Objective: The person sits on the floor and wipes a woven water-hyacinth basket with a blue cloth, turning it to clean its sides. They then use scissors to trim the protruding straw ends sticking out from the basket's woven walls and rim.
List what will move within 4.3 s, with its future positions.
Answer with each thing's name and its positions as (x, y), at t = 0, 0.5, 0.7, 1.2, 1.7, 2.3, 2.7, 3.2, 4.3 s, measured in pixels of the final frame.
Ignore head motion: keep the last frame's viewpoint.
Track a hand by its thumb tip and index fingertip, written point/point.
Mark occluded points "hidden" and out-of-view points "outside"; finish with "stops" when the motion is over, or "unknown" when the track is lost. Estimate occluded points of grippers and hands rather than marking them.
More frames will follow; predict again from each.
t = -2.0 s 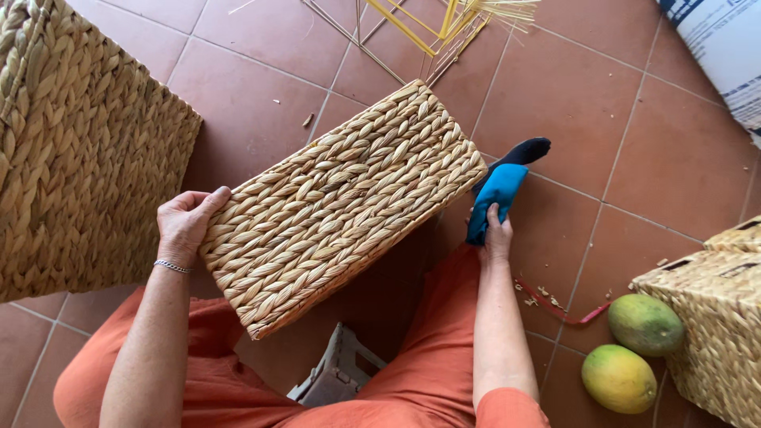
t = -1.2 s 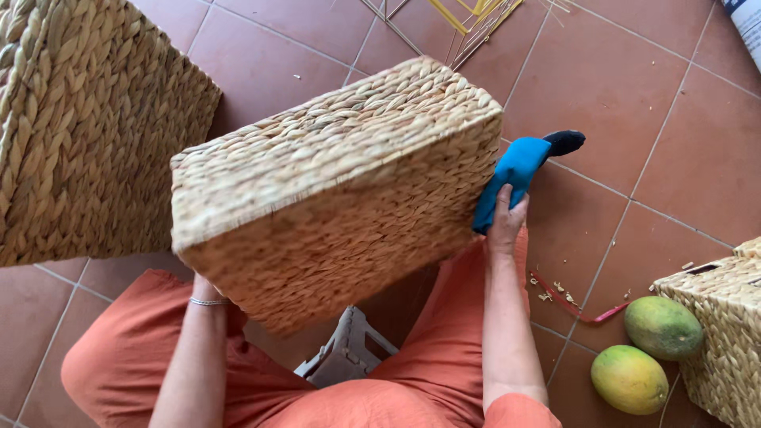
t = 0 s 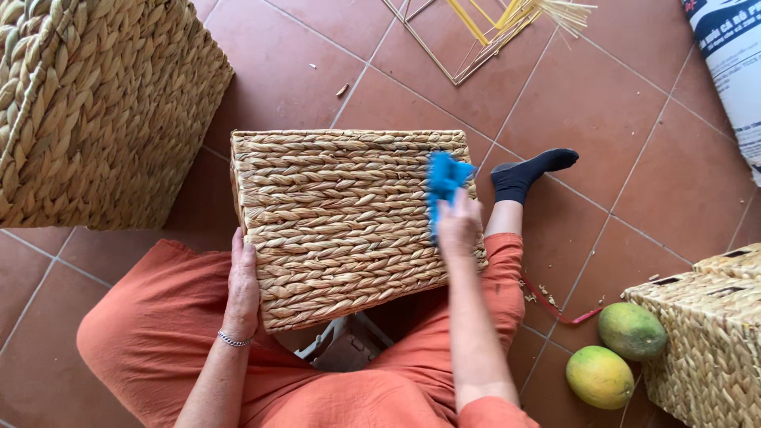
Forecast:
finished woven basket: (354, 226) (354, 216) (353, 222) (355, 223) (355, 227) (354, 219) (357, 213) (355, 162) outside
blue cloth: (445, 188) (264, 274) (339, 250) (372, 206) (433, 155) (279, 292) (493, 228) (528, 188) outside
left hand: (249, 245)/(246, 224) (242, 246)/(238, 226) (245, 247)/(239, 230) (265, 252)/(244, 226) (269, 258)/(245, 231) (244, 252)/(241, 228) (288, 282)/(258, 250) (265, 248)/(217, 201) outside
right hand: (440, 200)/(453, 192) (295, 312)/(292, 278) (353, 279)/(364, 253) (361, 241)/(377, 226) (432, 171)/(444, 157) (321, 317)/(311, 288) (492, 228)/(503, 214) (531, 180)/(526, 173) outside

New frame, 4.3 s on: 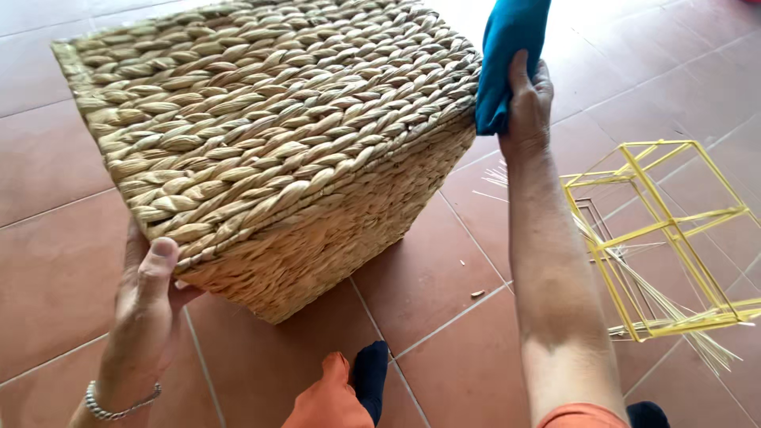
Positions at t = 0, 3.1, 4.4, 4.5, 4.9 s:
left hand: (167, 237)/(172, 205) (569, 421)/(571, 411) unknown

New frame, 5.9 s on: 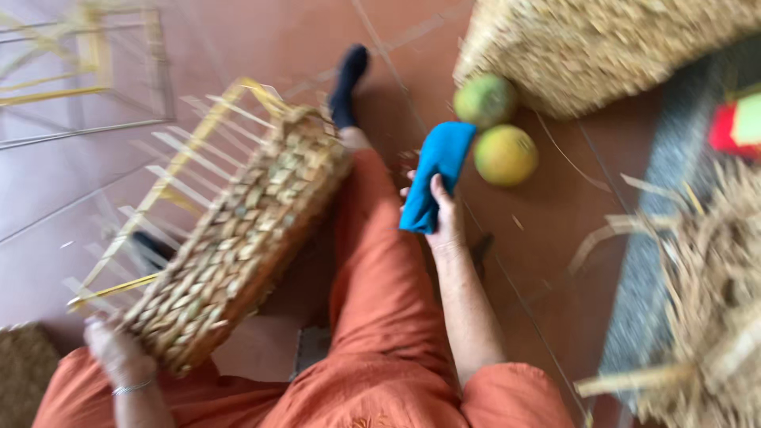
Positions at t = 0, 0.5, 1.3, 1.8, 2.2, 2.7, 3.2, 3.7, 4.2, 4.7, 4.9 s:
blue cloth: (435, 172) (521, 283) (456, 304) (456, 304) (456, 304) (456, 304) (456, 304) (456, 304) (456, 304) (456, 304) hidden
half-woven basket with yellow frame: (220, 232) (220, 246) (231, 230) (205, 225) stops
dark metal scissors: (479, 252) (479, 252) (478, 223) (320, 276) (283, 286) (264, 294) (255, 298) (307, 296) (273, 300) (289, 298) (295, 303)
left hand: (84, 313)/(99, 302) (95, 326)/(104, 335) (148, 326)/(123, 328) (243, 340)/(239, 336) (255, 313)/(269, 310) (253, 321)/(265, 317) (252, 318)/(263, 316) (262, 326)/(271, 326) (268, 326)/(277, 327) (281, 330)/(290, 331) (287, 334)/(291, 338)
right hand: (437, 180)/(425, 168) (499, 287)/(531, 283) (473, 201)/(486, 204) (337, 286)/(320, 263) (311, 293)/(287, 268) (290, 301)/(258, 291) (286, 304)/(251, 292) (314, 304)/(307, 298) (275, 286)/(288, 312) (292, 289)/(306, 312) (300, 298)/(306, 310)

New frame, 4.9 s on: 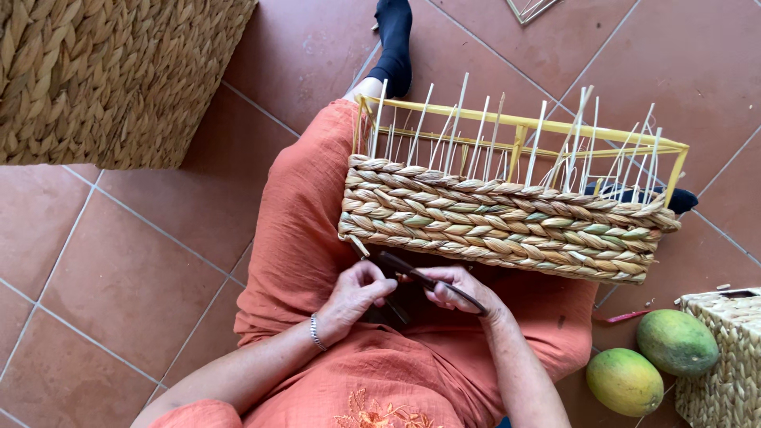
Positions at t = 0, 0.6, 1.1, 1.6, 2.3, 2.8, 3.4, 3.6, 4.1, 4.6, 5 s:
dark metal scissors: (428, 282) (406, 278) (388, 271) (386, 272) (444, 277) (417, 221) (409, 220) (405, 216) (439, 241) (466, 224) (456, 217)
left hand: (390, 279)/(385, 282) (354, 254)/(359, 264) (356, 255)/(361, 266) (349, 256)/(352, 269) (383, 237)/(380, 225) (387, 185)/(388, 185) (393, 190)/(392, 188) (393, 183)/(392, 181) (423, 176)/(430, 169) (431, 191)/(440, 187) (437, 190)/(444, 186)
right hand: (437, 288)/(409, 276) (426, 273)/(382, 279) (401, 259)/(367, 275) (404, 254)/(360, 281) (420, 293)/(453, 243) (407, 248)/(417, 202) (405, 243)/(407, 199) (405, 243)/(410, 199) (426, 275)/(446, 223) (453, 258)/(471, 207) (448, 243)/(459, 198)

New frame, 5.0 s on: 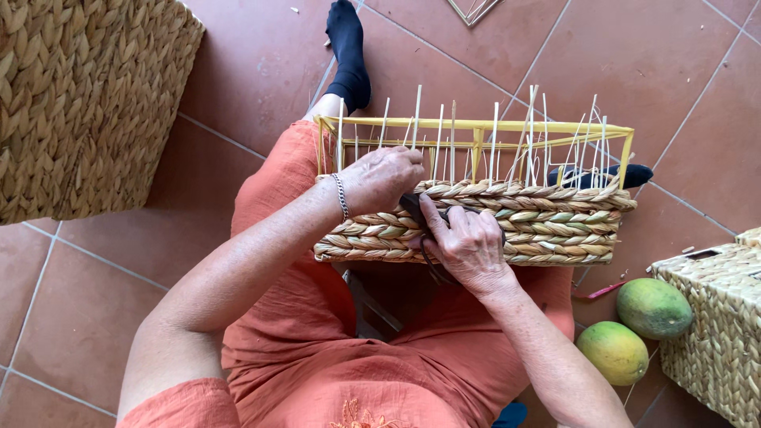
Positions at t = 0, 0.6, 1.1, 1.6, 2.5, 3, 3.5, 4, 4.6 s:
half-woven basket with yellow frame: (476, 202) (474, 203) (469, 213) (469, 213) (463, 201) (462, 204) (449, 196) (469, 213) (444, 210)
dark metal scissors: (422, 214) (418, 215) (463, 289) (562, 313) (525, 284) (572, 296) (564, 285) (573, 305) (571, 261)
left hand: (402, 191)/(407, 186) (407, 191)/(403, 186) (397, 215)/(403, 210) (480, 262)/(477, 259) (504, 249)/(509, 247) (552, 232)/(565, 230) (563, 238)/(571, 237) (539, 310)/(551, 310) (344, 120)/(336, 111)
right hand: (419, 240)/(422, 195) (410, 237)/(416, 192) (444, 306)/(472, 261) (533, 316)/(583, 297) (505, 292)/(540, 264) (545, 301)/(594, 284) (540, 289)/(587, 271) (551, 305)/(587, 284) (575, 249)/(571, 241)

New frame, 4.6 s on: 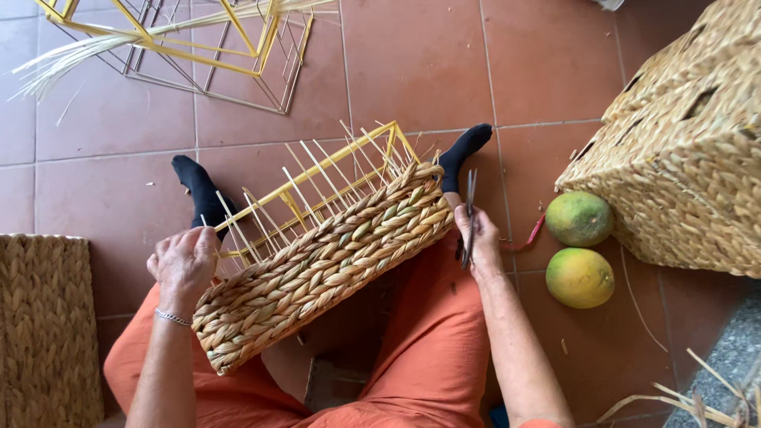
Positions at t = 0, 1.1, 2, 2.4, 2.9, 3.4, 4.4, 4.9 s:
half-woven basket with yellow frame: (319, 250) (385, 196) (392, 229) (401, 220) (319, 226) (314, 239) (315, 227) (302, 219)
dark metal scissors: (468, 220) (569, 257) (576, 279) (585, 258) hidden hidden (413, 305) (410, 296)
left hand: (210, 233)/(205, 230) (253, 256)/(260, 265) (281, 252)/(285, 256) (245, 241)/(250, 238) (130, 328)/(153, 334) (160, 314)/(174, 308) (177, 306)/(177, 292) (264, 304)/(262, 277)
right hand: (460, 209)/(460, 204) (539, 247)/(551, 232) (546, 268)/(553, 252) (551, 258)/(550, 239) (513, 243)/(505, 232) (487, 227)/(476, 220) (403, 326)/(413, 291) (400, 312)/(403, 285)

